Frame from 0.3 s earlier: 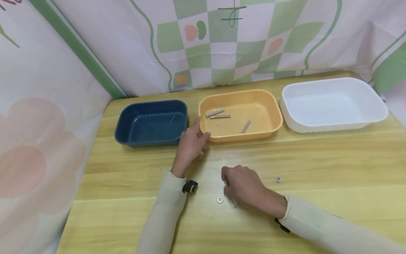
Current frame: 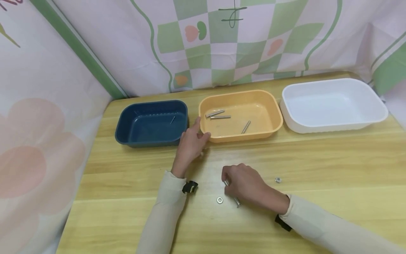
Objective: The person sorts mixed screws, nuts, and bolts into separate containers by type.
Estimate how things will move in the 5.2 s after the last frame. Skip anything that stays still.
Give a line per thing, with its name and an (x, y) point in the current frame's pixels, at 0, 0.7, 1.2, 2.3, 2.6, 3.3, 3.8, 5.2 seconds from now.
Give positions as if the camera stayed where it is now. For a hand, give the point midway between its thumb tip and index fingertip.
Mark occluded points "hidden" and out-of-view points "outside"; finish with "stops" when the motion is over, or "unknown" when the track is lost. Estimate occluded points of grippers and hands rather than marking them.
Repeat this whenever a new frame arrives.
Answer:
long silver bolt: (232, 195) (229, 195) (230, 180) (240, 130) (241, 122) (237, 124) (228, 122) (228, 122)
left hand: (213, 124) (212, 124) (212, 124) (213, 125) (212, 124) (213, 124) (213, 124) (222, 140)
right hand: (236, 187) (230, 187) (232, 171) (249, 122) (251, 114) (250, 115) (251, 115) (300, 103)

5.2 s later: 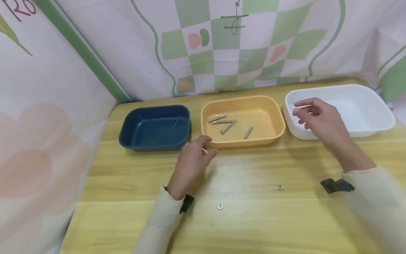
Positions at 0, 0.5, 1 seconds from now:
left hand: (223, 146) (227, 157) (226, 170)
right hand: (303, 109) (329, 106) (350, 104)

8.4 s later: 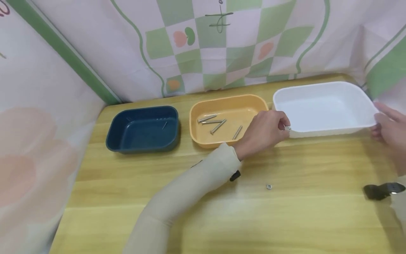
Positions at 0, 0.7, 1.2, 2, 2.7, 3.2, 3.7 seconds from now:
silver hex nut: (287, 128) (295, 118) (298, 115) (292, 126) stops
left hand: (294, 130) (302, 120) (305, 117) (303, 113) (299, 115) (290, 119) (287, 140)

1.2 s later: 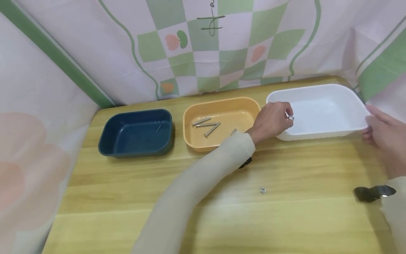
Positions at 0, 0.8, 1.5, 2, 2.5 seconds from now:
silver hex nut: (291, 118) (285, 129) stops
left hand: (299, 119) (296, 115) (292, 118) (283, 122) (281, 143)

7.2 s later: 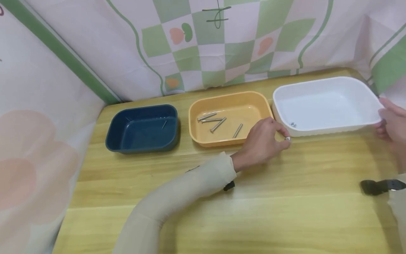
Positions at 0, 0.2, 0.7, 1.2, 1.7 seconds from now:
silver hex nut: (288, 138) (288, 133) (301, 122) (302, 113) hidden
left hand: (296, 140) (297, 136) (309, 123) (310, 114) unknown

